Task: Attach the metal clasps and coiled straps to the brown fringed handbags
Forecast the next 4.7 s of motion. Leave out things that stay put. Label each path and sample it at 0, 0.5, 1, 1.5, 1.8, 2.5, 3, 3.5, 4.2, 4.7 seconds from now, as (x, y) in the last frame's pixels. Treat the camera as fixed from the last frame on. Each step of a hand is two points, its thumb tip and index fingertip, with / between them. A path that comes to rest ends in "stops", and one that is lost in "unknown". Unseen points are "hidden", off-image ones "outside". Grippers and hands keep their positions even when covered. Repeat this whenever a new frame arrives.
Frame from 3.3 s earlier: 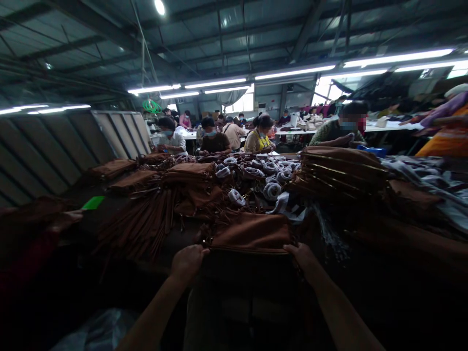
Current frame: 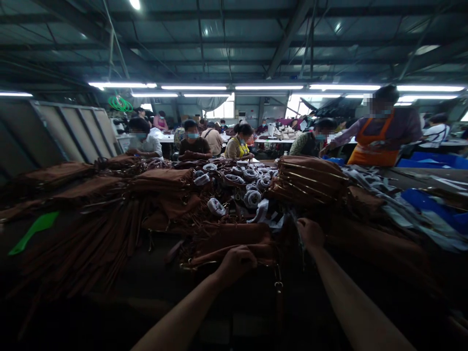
white-wrapped coiled strap with clasps: (216, 207) (216, 207) (216, 207) (216, 207) (216, 207) (216, 207) (216, 207) (216, 209) (225, 242) (220, 234)
left hand: (257, 264)/(257, 265) (257, 252)/(259, 253) (259, 254)/(261, 256) (259, 255)/(262, 256) (260, 253)/(261, 256) (261, 252)/(257, 251) (253, 235)/(250, 239) (219, 205)/(217, 201) (232, 235)/(243, 238) (242, 239)/(243, 237)
right hand: (298, 223)/(297, 222) (301, 215)/(302, 215) (303, 208)/(305, 205) (266, 264)/(266, 270) (265, 264)/(265, 271) (264, 255)/(262, 257) (252, 243)/(252, 243) (255, 244)/(253, 245) (254, 247)/(252, 248) (257, 245)/(255, 246)

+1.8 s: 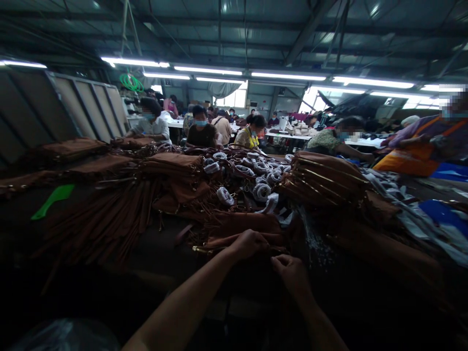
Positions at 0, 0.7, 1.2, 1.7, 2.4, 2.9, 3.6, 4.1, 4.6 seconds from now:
brown fringed handbag: (241, 231) (242, 229) (240, 227) (242, 231) (245, 234) (248, 232) (251, 235) (250, 234) (247, 239)
white-wrapped coiled strap with clasps: (225, 196) (225, 196) (225, 196) (226, 198) (234, 231) (229, 223) (232, 225) (231, 228) (235, 227)
left hand: (268, 246)/(268, 249) (270, 245)/(265, 244) (262, 227)/(259, 230) (228, 194)/(227, 190) (241, 225)/(252, 229) (251, 230)/(252, 229) (259, 235)/(261, 237) (259, 237)/(258, 238) (263, 232)/(264, 234)
right hand: (272, 256)/(271, 263) (273, 248)/(270, 250) (262, 235)/(260, 234) (263, 236)/(261, 237) (263, 239)/(259, 240) (265, 237)/(263, 238) (261, 236)/(258, 238) (261, 243)/(258, 242) (272, 230)/(271, 228)

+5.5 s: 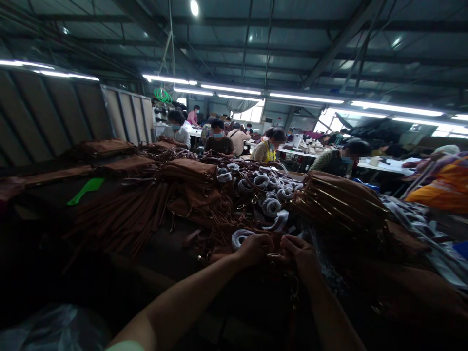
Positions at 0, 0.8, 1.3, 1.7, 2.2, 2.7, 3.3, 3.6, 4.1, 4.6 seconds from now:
white-wrapped coiled strap with clasps: (242, 239) (243, 239) (243, 239) (242, 239) (240, 238) (251, 239) (250, 304) (250, 274) hidden hidden
left hand: (269, 250)/(273, 250) (274, 255)/(272, 247) (274, 257)/(272, 249) (274, 259)/(271, 249) (263, 246)/(264, 237) (254, 240)/(249, 233) (242, 254)/(244, 251) (246, 247)/(248, 244) (222, 272)/(226, 253) (210, 273)/(216, 271)
right hand: (282, 240)/(282, 238) (274, 251)/(272, 251) (273, 253)/(272, 254) (273, 255)/(271, 254) (270, 254)/(269, 254) (258, 255)/(254, 240) (268, 300)/(255, 293) (274, 285)/(257, 270) (261, 266)/(257, 258) (213, 283)/(218, 285)

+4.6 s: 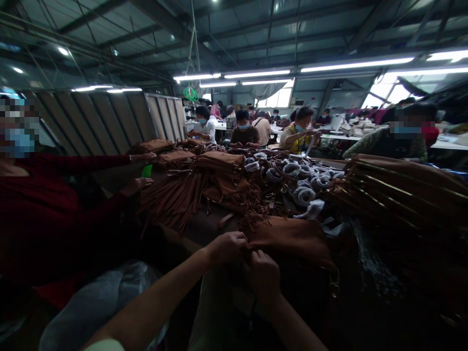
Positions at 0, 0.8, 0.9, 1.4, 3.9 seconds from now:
brown fringed handbag: (287, 242) (292, 243) (289, 244) (286, 247) (380, 155)
left hand: (243, 251)/(247, 250) (251, 256)/(258, 248) (247, 258)/(251, 253) (238, 248)/(240, 250) (236, 208)/(232, 207)
right hand: (245, 260)/(250, 262) (265, 260)/(269, 271) (254, 264)/(257, 275) (313, 281)/(316, 292) (330, 197)/(330, 191)

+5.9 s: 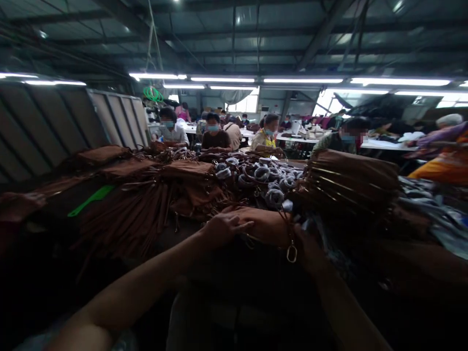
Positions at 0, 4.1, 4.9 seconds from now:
brown fringed handbag: (260, 226) (264, 245) (256, 243)
left hand: (235, 227)/(250, 222) (285, 259)/(291, 250) (289, 266)/(291, 266)

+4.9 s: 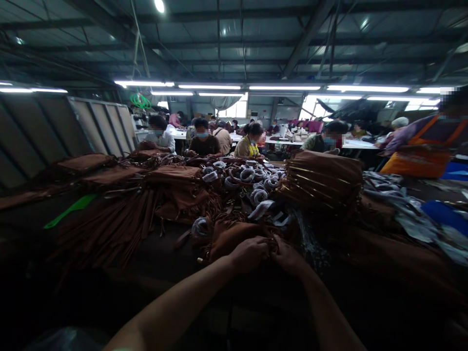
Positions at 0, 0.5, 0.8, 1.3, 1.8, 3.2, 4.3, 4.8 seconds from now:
white-wrapped coiled strap with clasps: (200, 229) (200, 229) (200, 229) (200, 229) (200, 229) (200, 229) (189, 208) (232, 219)
left hand: (267, 258)/(270, 258) (275, 258)/(269, 259) (274, 256)/(268, 258) (272, 259)/(270, 258) (273, 259)/(269, 260) (269, 253)/(269, 252) (187, 204)/(187, 200) (225, 210)/(218, 207)
right hand: (270, 253)/(271, 236) (298, 222)/(297, 223) (297, 217)/(297, 217) (325, 204)/(324, 203) (303, 209)/(304, 208) (271, 259)/(268, 260) (263, 247)/(262, 248) (265, 245)/(263, 248)

